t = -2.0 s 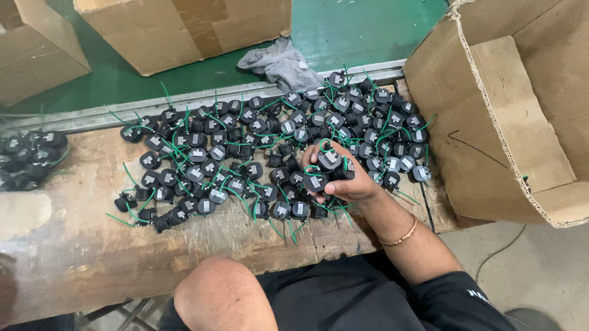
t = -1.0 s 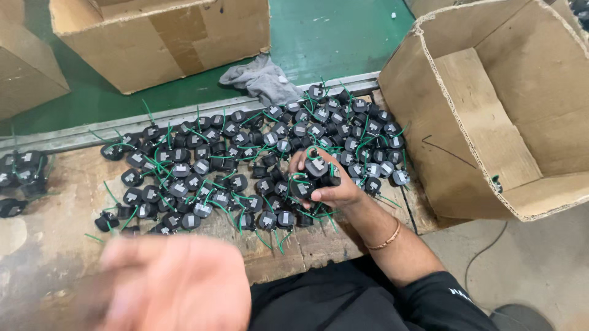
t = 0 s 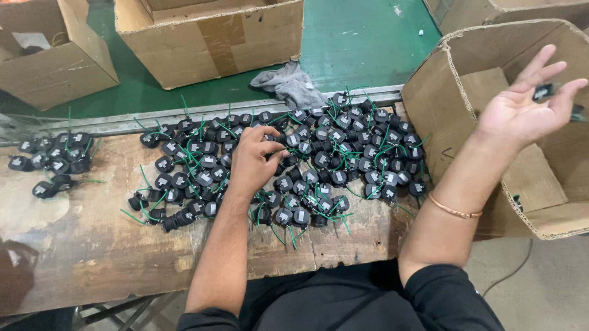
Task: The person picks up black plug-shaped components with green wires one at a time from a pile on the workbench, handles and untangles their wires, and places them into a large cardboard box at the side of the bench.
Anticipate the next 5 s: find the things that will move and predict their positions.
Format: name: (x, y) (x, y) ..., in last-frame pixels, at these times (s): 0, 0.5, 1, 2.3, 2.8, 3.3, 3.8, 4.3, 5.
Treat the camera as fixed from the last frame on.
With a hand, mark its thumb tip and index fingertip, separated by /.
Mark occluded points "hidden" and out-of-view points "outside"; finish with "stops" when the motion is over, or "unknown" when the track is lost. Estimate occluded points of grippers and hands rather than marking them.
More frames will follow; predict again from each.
bunch of black components with green wires: (550, 96) (528, 172) stops
black component with green wire: (271, 144) (278, 158) (304, 155) (296, 172) (311, 154) (314, 153) (319, 148) hidden hidden
black component with green wire: hidden hidden hidden hidden hidden hidden hidden (272, 160) (305, 161)
left hand: (285, 154)/(282, 150) (282, 152)/(281, 145) (297, 157)/(292, 152) (288, 152)/(288, 150) (302, 162)/(295, 151) (284, 145)/(271, 136) (260, 150)/(265, 147) (271, 151)/(276, 150) (294, 156)/(300, 146)
right hand: (580, 79)/(577, 78) (301, 178)/(295, 126) (296, 174)/(300, 148) (294, 189)/(288, 157) (297, 167)/(308, 147) (299, 160)/(314, 145) (306, 151)/(301, 132) (299, 170)/(298, 136) (301, 178)/(301, 152)

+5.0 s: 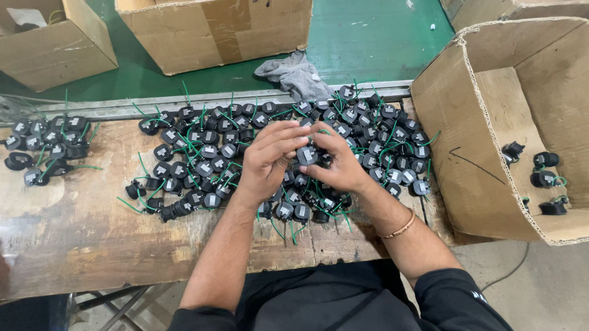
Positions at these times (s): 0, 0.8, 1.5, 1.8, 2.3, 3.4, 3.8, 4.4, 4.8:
black component with green wire: (307, 155) (322, 150) (351, 160) (361, 153) (352, 156) (317, 168) (335, 157) (372, 138) (372, 137)
black component with green wire: hidden hidden hidden hidden (259, 147) (299, 156) (316, 148) (358, 121) (359, 121)
left hand: (297, 150)/(304, 140) (286, 144)/(280, 138) (273, 167)/(270, 151) (267, 159)/(264, 152) (257, 131)/(260, 124) (305, 156)/(288, 152) (299, 150)/(285, 143) (333, 198)/(344, 187) (332, 197)/(343, 195)
right hand: (302, 173)/(304, 146) (306, 160)/(317, 140) (319, 160)/(336, 157) (328, 149)/(342, 148) (321, 157)/(329, 147) (298, 172)/(295, 150) (309, 161)/(312, 140) (346, 131)/(350, 113) (348, 132)/(352, 113)

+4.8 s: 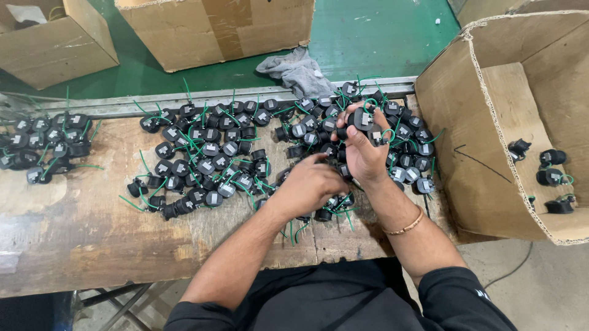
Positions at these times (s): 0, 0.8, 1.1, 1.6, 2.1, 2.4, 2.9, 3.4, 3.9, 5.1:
black component with green wire: (375, 134) (323, 156) (330, 151) (343, 150) (334, 146) (331, 155) (338, 151) (355, 141) (378, 129) (371, 125)
black component with green wire: (362, 119) (303, 149) (313, 141) (334, 131) (318, 132) (311, 145) (320, 139) (341, 127) (369, 110) (362, 108)
black component with green wire: hidden (292, 172) (299, 164) (308, 141) (293, 163) (299, 167) (304, 163) (319, 144) (344, 121) (338, 114)
left hand: (334, 195)/(345, 193) (279, 145)/(276, 139) (276, 142)/(274, 135) (293, 140)/(285, 121) (288, 146)/(286, 141) (295, 148)/(287, 141) (305, 155)/(292, 151) (305, 150)/(294, 144) (345, 230)/(360, 208) (287, 139)/(287, 129)
right hand: (351, 129)/(355, 109) (307, 169)/(295, 140) (309, 163)/(303, 136) (312, 153)/(325, 125) (313, 154)/(309, 128) (311, 167)/(299, 141) (315, 163)/(311, 136) (332, 152)/(330, 123) (357, 132)/(358, 103) (352, 127)/(354, 97)

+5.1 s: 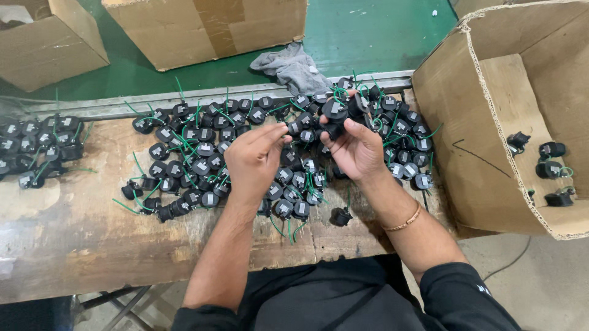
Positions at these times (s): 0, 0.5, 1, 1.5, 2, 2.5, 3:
black component with green wire: (368, 121) (330, 145) (326, 144) (328, 148) (336, 141) (334, 151) (356, 131)
black component with green wire: (359, 104) (316, 130) (312, 131) (312, 133) (332, 121) (331, 128) (348, 112)
black component with green wire: (335, 110) (303, 147) (302, 148) (302, 148) (306, 126) (304, 133) (325, 115)
black component with green wire: hidden (299, 170) (294, 169) (296, 163) (301, 143) (298, 152) (318, 135)
left hand: (283, 138)/(283, 128) (299, 158)/(287, 150) (286, 155)/(276, 151) (286, 143)/(282, 136) (296, 143)/(290, 138) (295, 144)/(282, 144) (312, 156)/(300, 149)
right hand: (349, 123)/(351, 93) (311, 157)/(307, 120) (307, 160)/(299, 127) (308, 164)/(302, 129) (305, 151)/(321, 116) (301, 164)/(321, 121) (335, 137)/(343, 101)

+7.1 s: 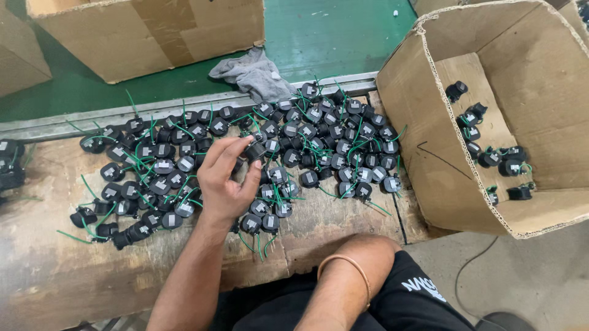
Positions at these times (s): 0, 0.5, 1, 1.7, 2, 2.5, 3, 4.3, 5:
black component with green wire: (255, 150) (251, 148) (230, 144) (270, 148) (263, 162) (262, 164) (290, 133) hidden hidden
black component with green wire: hidden hidden hidden hidden hidden hidden hidden (260, 175) (263, 155)
left hand: (255, 161)/(249, 138) (251, 160)/(243, 137) (237, 152)/(221, 132) (238, 149)/(233, 133) (252, 156)/(253, 146) (264, 158)/(247, 152) (228, 137)/(214, 127) (261, 156)/(256, 129) (262, 156)/(251, 149)

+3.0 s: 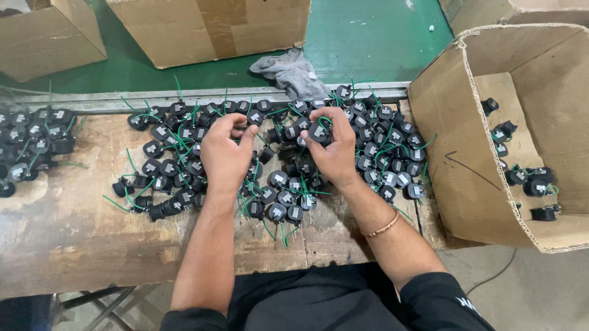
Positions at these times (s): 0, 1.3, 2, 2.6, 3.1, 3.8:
black component with green wire: hidden (287, 168) (291, 149) (314, 131) hidden hidden
black component with green wire: hidden hidden hidden hidden (288, 142) (300, 154)
left hand: (258, 130)/(246, 119) (290, 150)/(290, 123) (291, 150)/(282, 142) (273, 155)/(274, 134) (296, 149)/(276, 126) (292, 157)/(291, 148)
right hand: (302, 134)/(314, 114) (287, 182)/(280, 159) (288, 161)/(289, 138) (301, 138)/(313, 104) (287, 161)/(289, 133) (284, 164)/(288, 142)

